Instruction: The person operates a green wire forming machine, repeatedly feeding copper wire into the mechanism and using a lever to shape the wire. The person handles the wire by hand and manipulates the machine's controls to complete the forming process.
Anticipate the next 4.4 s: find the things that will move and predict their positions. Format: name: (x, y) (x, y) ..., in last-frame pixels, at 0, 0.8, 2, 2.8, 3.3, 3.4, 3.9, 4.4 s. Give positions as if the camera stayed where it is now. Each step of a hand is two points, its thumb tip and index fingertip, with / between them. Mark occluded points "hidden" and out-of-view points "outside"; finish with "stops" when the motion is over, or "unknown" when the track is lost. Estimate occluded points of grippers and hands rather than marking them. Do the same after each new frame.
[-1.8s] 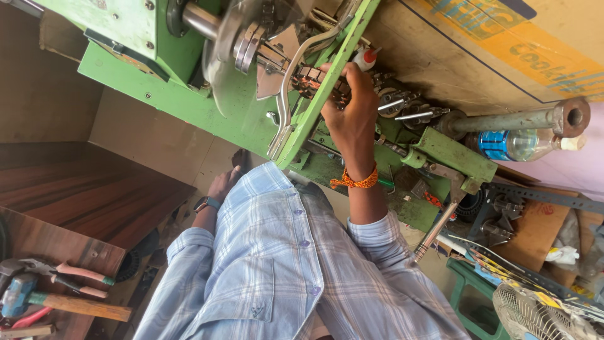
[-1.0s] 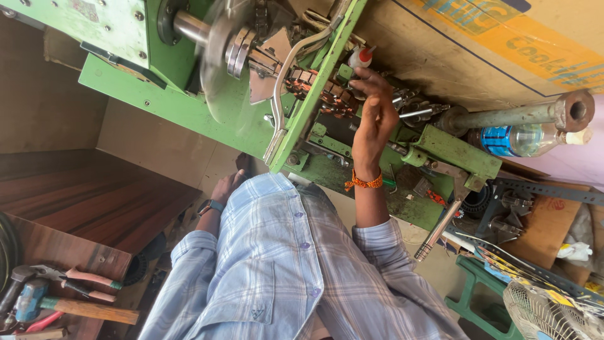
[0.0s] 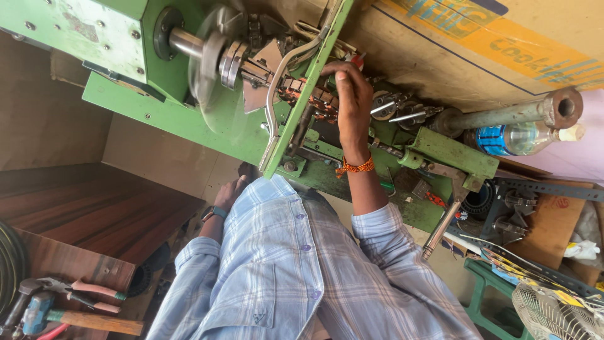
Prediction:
right hand: (343, 72)/(326, 74) (346, 73)/(327, 79) (344, 75)/(328, 85) (350, 77)/(331, 71) (348, 84)/(350, 80) (353, 82)/(352, 83) (338, 90)/(357, 70) (342, 83)/(351, 64)

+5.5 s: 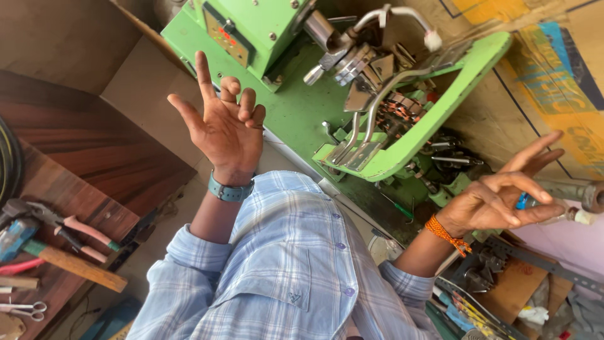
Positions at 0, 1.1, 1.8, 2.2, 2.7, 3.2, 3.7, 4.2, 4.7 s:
left hand: (168, 99)/(202, 54) (326, 182)/(343, 155) (338, 177)/(348, 155) (337, 172)/(358, 140) (346, 148)/(347, 138) (353, 137)/(349, 131) (352, 138)/(348, 131) (348, 139)/(349, 135) (342, 136)/(340, 137)
right hand: (564, 213)/(561, 152) (425, 174)/(419, 166) (370, 149)/(376, 122) (372, 157)/(383, 140) (384, 148)/(393, 134) (382, 149)/(392, 138) (381, 150)/(392, 131) (377, 146)/(390, 133) (370, 147)/(384, 135)

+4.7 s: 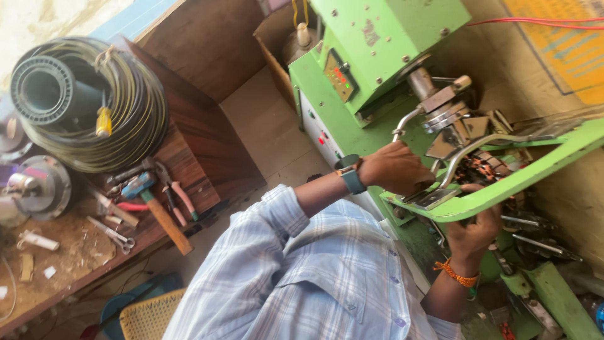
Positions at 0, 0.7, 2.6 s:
copper-wound stator: (485, 170) (472, 178) (473, 189)
left hand: (416, 182)/(413, 182) (389, 179)/(398, 193) (378, 185)/(385, 187)
right hand: (443, 199)/(461, 192) (424, 203)/(444, 189) outside

